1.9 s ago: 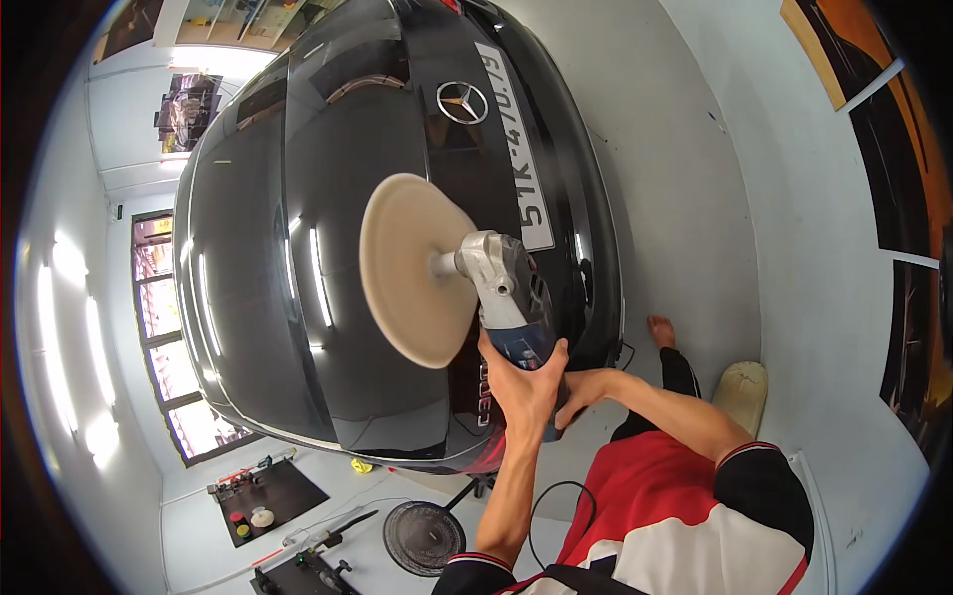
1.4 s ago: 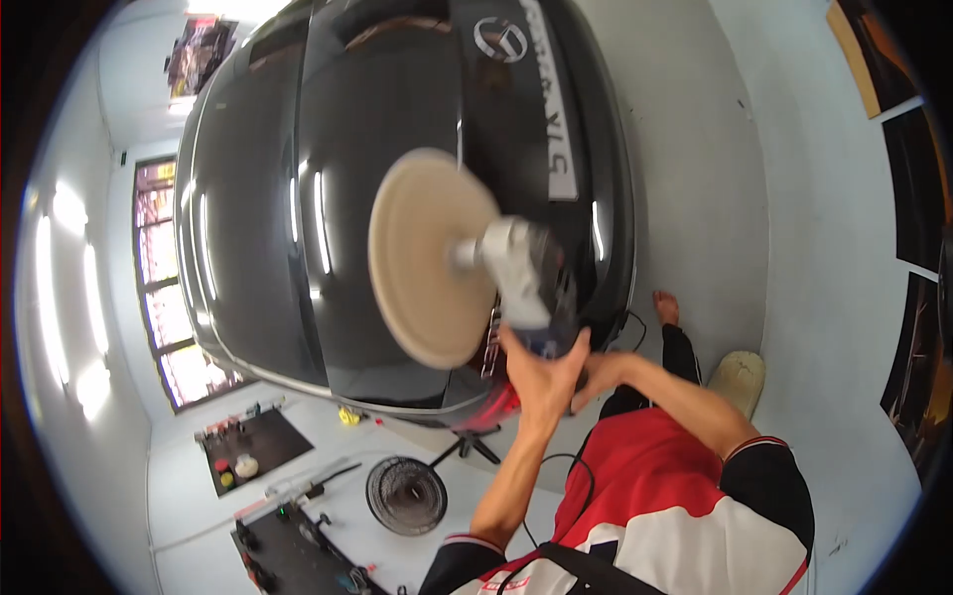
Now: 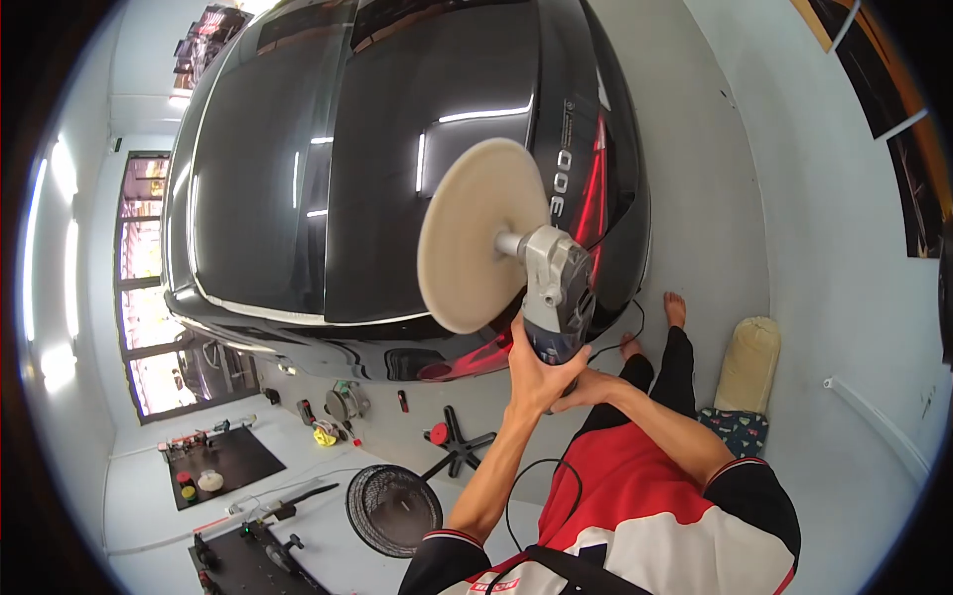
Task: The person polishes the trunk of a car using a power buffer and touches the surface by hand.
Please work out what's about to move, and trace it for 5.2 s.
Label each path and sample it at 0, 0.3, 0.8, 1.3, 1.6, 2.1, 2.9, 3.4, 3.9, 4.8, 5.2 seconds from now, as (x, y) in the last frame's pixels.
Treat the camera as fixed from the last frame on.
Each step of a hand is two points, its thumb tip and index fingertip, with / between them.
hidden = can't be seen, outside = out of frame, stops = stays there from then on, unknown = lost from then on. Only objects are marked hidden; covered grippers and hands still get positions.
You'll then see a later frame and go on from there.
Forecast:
power buffer with round wool pad: (539, 265) (492, 364) (483, 378) (477, 387) (502, 339) (477, 382) (517, 373) (556, 351) (584, 324) (610, 308) (616, 305)
left hand: (588, 348)/(532, 308) (564, 408)/(522, 369) (553, 420)/(514, 387) (554, 426)/(517, 393) (571, 402)/(525, 366) (559, 426)/(527, 395) (580, 419)/(556, 390) (606, 404)/(582, 377) (638, 376)/(608, 350) (679, 333)/(649, 317) (689, 323)/(664, 309)
right hand: (557, 414)/(543, 386) (551, 443)/(544, 426) (553, 452)/(532, 421) (556, 455)/(539, 428) (569, 450)/(556, 425) (577, 459)/(564, 430) (575, 450)/(564, 421) (596, 449)/(587, 430) (623, 432)/(620, 422) (681, 384)/(668, 364) (695, 366)/(682, 349)

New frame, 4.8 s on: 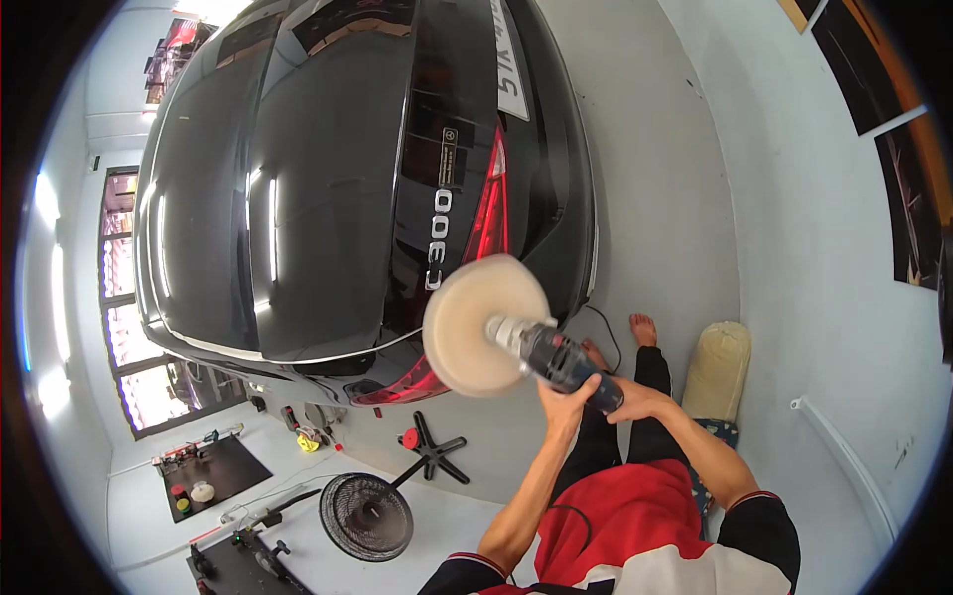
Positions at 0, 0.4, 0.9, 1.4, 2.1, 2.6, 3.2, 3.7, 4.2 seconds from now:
power buffer with round wool pad: (524, 342) (530, 340) (538, 319) (543, 301) (554, 220) (555, 204) (559, 181) (561, 185) (534, 329)
left hand: (595, 374)/(564, 354) (607, 364)/(581, 346) (620, 337)/(588, 321) (623, 320)/(594, 305) (627, 254)/(585, 234) (626, 240)/(588, 223) (628, 229)/(590, 207) (633, 226)/(595, 207) (610, 350)/(571, 329)
right hand: (607, 420)/(596, 397) (623, 402)/(612, 382) (633, 383)/(618, 360) (638, 368)/(624, 345) (631, 334)/(620, 313) (631, 317)/(626, 299) (633, 306)/(629, 289) (639, 310)/(634, 293) (619, 399)/(610, 375)

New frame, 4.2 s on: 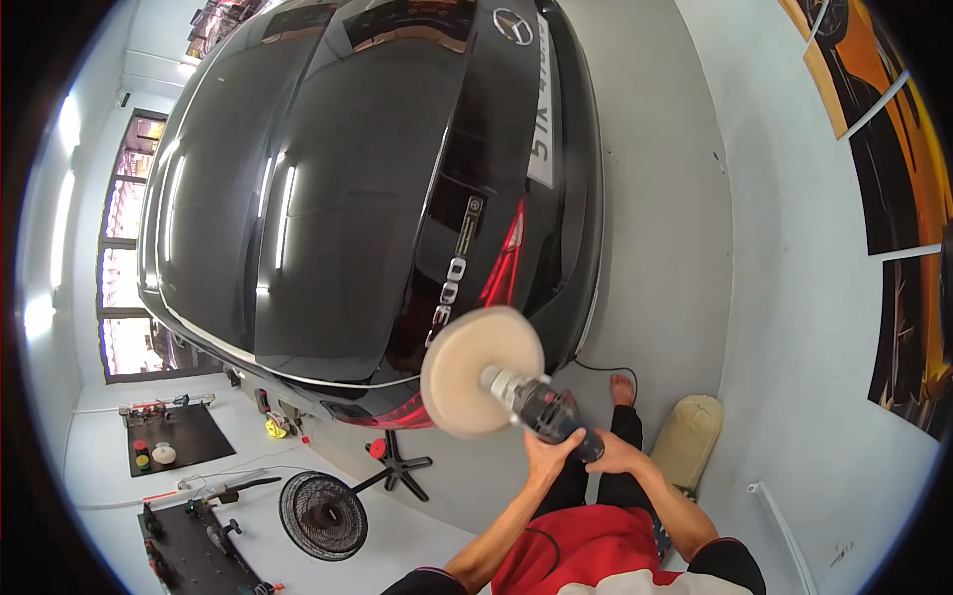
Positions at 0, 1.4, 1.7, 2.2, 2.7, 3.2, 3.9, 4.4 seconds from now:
power buffer with round wool pad: (518, 393) (374, 462) (380, 430) (340, 439) (320, 437) (296, 393) (295, 524) (284, 521)
left hand: (584, 428)/(553, 400) (421, 505)/(414, 475) (413, 505)/(408, 469) (381, 495)/(379, 461) (344, 476)/(350, 452) (321, 429)/(334, 399) (315, 540)/(319, 520) (300, 535)/(305, 514)
right hand: (585, 467)/(580, 444) (464, 518)/(462, 493) (469, 539)/(468, 509) (431, 557)/(433, 516) (432, 543)/(416, 488) (400, 512)/(388, 443) (275, 407)/(251, 386) (274, 402)/(252, 381)

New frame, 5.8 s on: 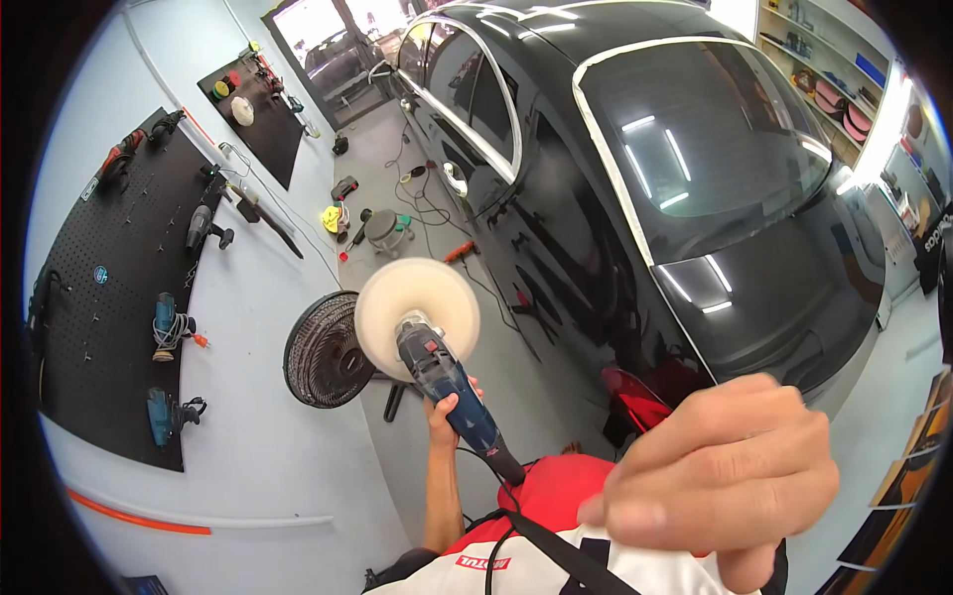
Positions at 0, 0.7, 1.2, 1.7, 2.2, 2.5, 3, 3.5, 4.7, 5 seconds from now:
power buffer with round wool pad: (424, 350) (425, 350) (417, 357) (416, 359) (407, 363) (407, 362) (412, 360) (414, 360) stops
left hand: (453, 397)/(463, 377) (453, 396)/(464, 374) (440, 395)/(460, 379) (441, 397)/(454, 379) (432, 399)/(444, 380) (434, 398)/(446, 381) (438, 396)/(451, 380) stops
right hand: outside/(593, 547) outside (640, 484)/(639, 496) (670, 326)/(677, 296) (664, 320)/(671, 292) (665, 322)/(672, 293) (666, 321)/(672, 291) (671, 330)/(676, 300) stops

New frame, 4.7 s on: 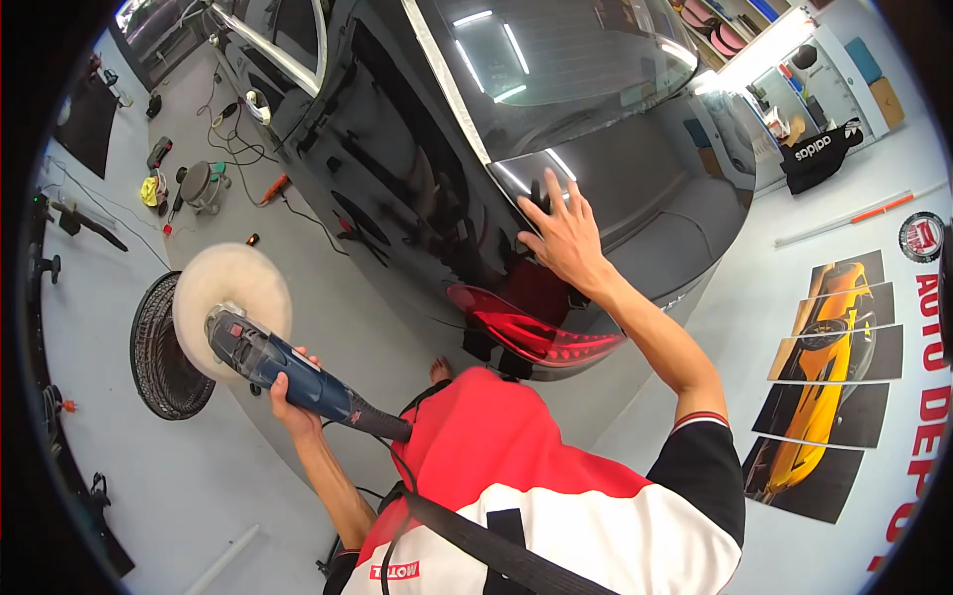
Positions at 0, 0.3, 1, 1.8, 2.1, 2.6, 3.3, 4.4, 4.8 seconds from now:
power buffer with round wool pad: (238, 341) (240, 340) (242, 341) (248, 352) (249, 352) (249, 357) (380, 469) (470, 481) (463, 480)
left hand: (278, 374)/(287, 345) (278, 373)/(286, 345) (282, 373)/(287, 345) (283, 383)/(295, 356) (282, 385)/(295, 354) (292, 396)/(296, 366) (432, 500)/(419, 471) (501, 505)/(486, 475) (501, 506)/(480, 480)
right hand: (525, 235)/(523, 200) (531, 241)/(528, 205) (524, 229)/(521, 194) (586, 513)/(599, 501) outside (608, 372)/(614, 358) (593, 486)/(593, 484) outside (761, 589)/(767, 580)

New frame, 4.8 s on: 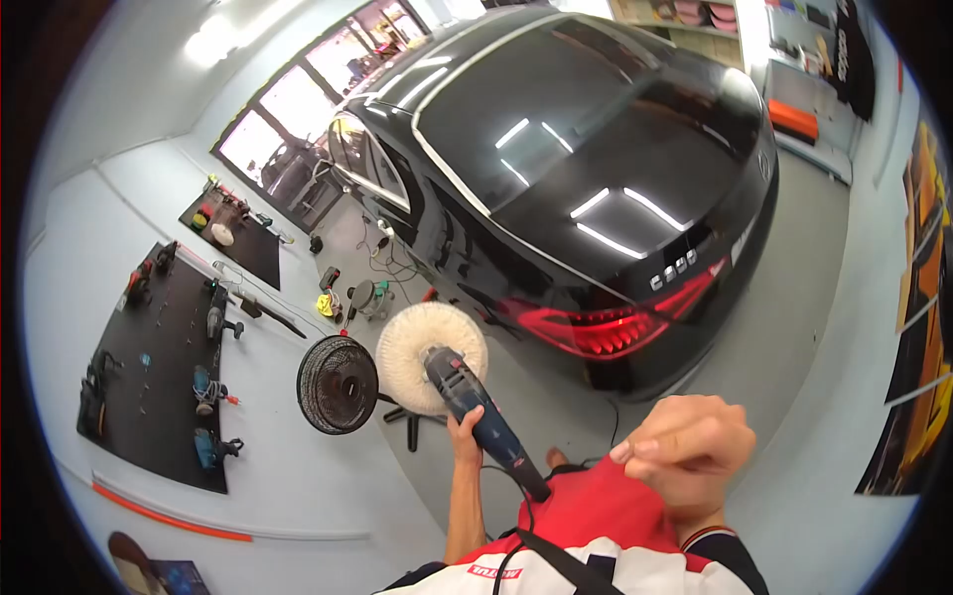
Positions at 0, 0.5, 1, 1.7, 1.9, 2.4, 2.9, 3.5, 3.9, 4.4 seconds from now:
power buffer with round wool pad: (450, 378) (433, 388) (437, 385) (441, 381) (443, 381) (450, 384) (441, 393) (444, 395) (445, 406) (459, 437)
left hand: (478, 409)/(475, 396) (462, 413)/(453, 403) (465, 406)/(455, 398) (469, 405)/(463, 397) (472, 405)/(465, 396) (477, 407)/(472, 398) (469, 416)/(465, 408) (469, 416)/(470, 411) (459, 421)/(462, 422) (465, 460)/(478, 460)
right hand: (615, 480)/(634, 466) (620, 438)/(628, 441) (666, 462)/(671, 475) (666, 455)/(666, 475) (667, 465)/(669, 482) (665, 471)/(671, 481) (684, 440)/(670, 453) (706, 369)/(667, 375) (623, 495)/(642, 495) (606, 544)/(614, 545)

